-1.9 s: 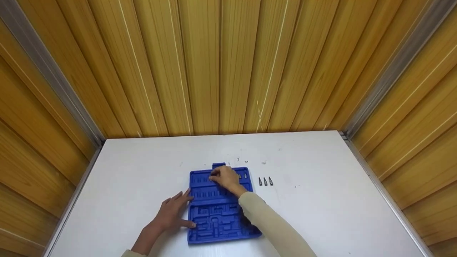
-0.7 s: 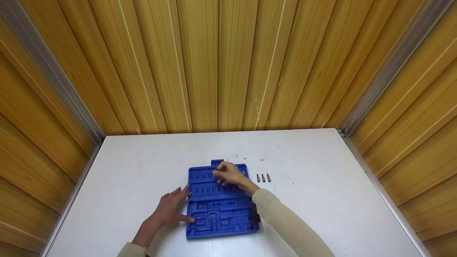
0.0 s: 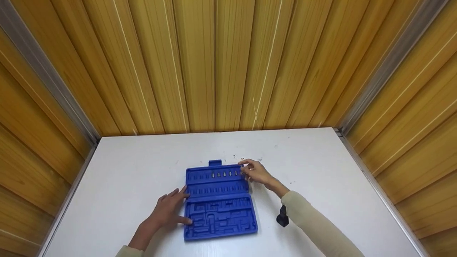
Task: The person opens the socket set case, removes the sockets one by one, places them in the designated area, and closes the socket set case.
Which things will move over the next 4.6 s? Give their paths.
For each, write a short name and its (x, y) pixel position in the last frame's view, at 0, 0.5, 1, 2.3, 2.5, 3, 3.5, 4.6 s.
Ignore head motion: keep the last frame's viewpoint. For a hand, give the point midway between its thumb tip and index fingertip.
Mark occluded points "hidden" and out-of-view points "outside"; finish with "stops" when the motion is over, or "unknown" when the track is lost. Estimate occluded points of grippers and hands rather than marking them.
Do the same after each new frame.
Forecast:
small metal bit socket: (242, 167) (264, 168) (273, 175) hidden hidden (269, 176) stops
right hand: (244, 169) (265, 170) (274, 178) (256, 171) (242, 172) (218, 175) stops

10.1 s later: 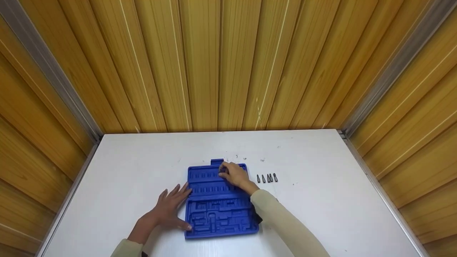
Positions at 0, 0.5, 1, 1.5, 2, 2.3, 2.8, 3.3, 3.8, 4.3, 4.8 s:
small metal bit socket: (221, 171) (222, 169) (230, 169) (245, 169) (267, 167) (277, 169) (280, 176) stops
right hand: (224, 175) (226, 174) (233, 170) (247, 172) (269, 170) (279, 171) (282, 178) (282, 178) (268, 174) (242, 174) (231, 172)

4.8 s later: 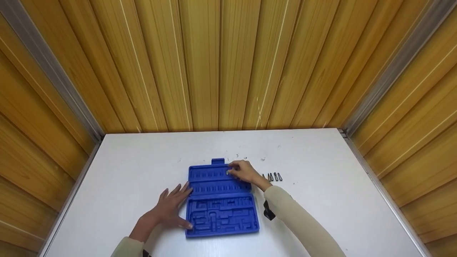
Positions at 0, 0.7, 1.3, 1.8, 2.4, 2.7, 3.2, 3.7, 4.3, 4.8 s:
small metal bit socket: (228, 171) (228, 170) (228, 169) (229, 168) (231, 165) (237, 165) (254, 167) (270, 170) (286, 174) (284, 176)
right hand: (232, 171) (230, 173) (230, 172) (231, 174) (233, 169) (239, 168) (256, 171) (273, 173) (289, 177) (288, 178)

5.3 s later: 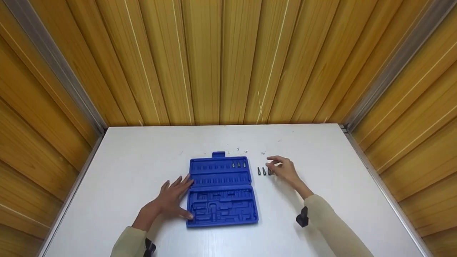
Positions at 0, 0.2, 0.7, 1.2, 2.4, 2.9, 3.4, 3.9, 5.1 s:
small metal bit socket: (233, 165) (233, 165) (234, 164) (235, 162) (235, 160) (239, 158) (254, 159) (270, 157) (291, 168)
right hand: (271, 164) (253, 164) (240, 163) (237, 165) (239, 165) (241, 161) (256, 160) (272, 160) (295, 170)

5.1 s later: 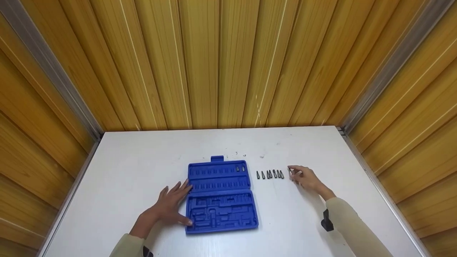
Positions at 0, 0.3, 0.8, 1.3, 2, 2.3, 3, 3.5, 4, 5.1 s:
small metal bit socket: (238, 168) (238, 168) (238, 168) (238, 168) (238, 168) (239, 166) (238, 167) (240, 164) (245, 163) (279, 164)
right hand: (294, 174) (291, 175) (292, 173) (275, 169) (243, 167) (243, 168) (242, 171) (243, 168) (246, 167) (281, 167)

